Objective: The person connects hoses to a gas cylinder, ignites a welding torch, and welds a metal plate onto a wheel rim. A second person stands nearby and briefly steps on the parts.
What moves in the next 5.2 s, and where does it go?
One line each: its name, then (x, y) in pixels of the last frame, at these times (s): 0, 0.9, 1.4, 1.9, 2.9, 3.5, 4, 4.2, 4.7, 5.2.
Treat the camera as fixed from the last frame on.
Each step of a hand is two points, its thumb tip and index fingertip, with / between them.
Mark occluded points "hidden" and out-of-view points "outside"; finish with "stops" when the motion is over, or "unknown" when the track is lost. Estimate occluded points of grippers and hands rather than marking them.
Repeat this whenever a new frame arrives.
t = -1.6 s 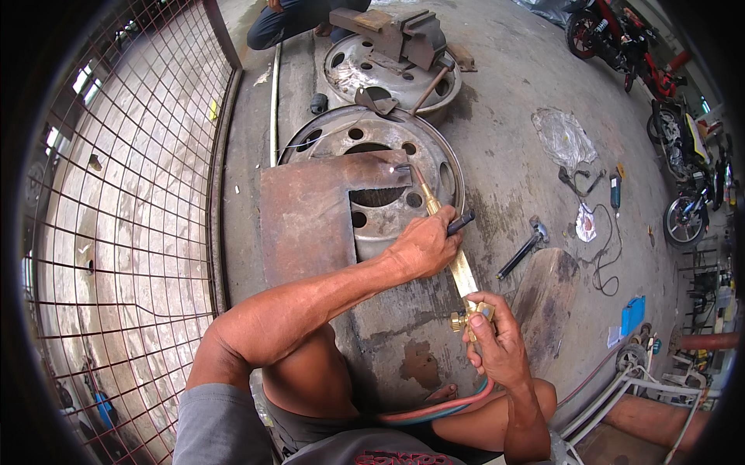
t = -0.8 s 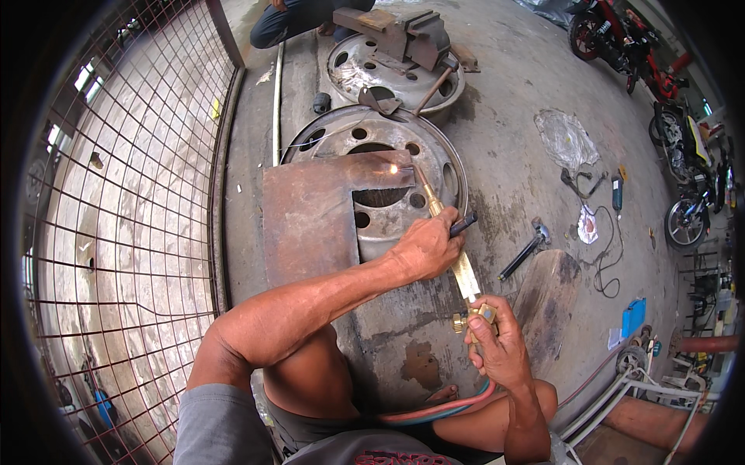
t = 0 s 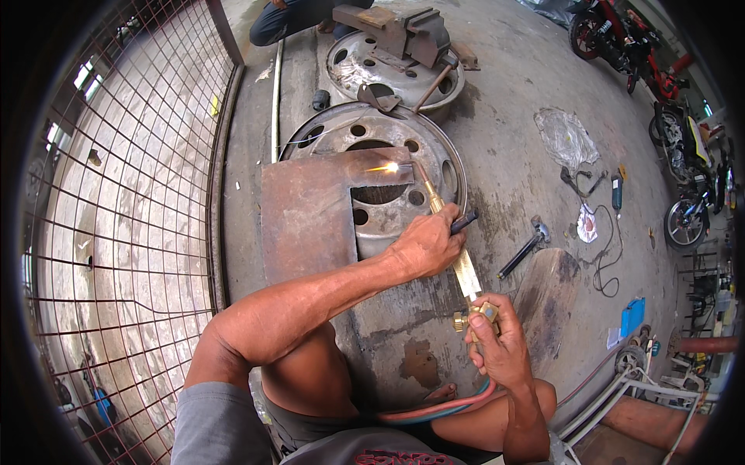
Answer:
right hand: (473, 318)/(474, 305) (479, 317)/(490, 302) (478, 317)/(489, 302) unknown

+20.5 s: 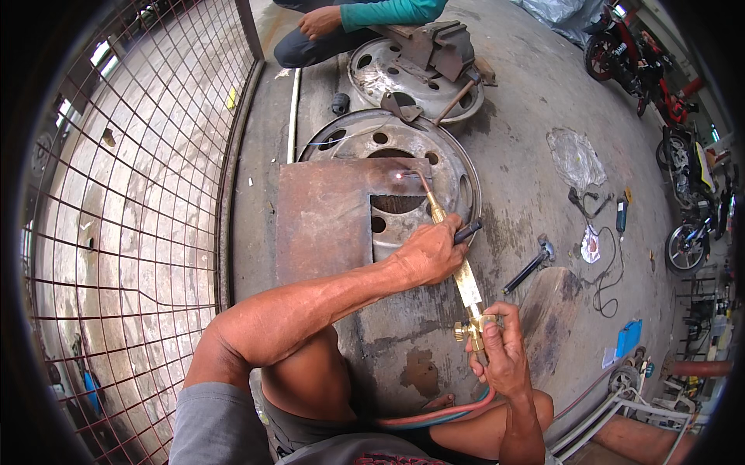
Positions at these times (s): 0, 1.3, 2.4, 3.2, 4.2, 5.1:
black marker pen: (468, 231) (462, 230) (454, 230) stops

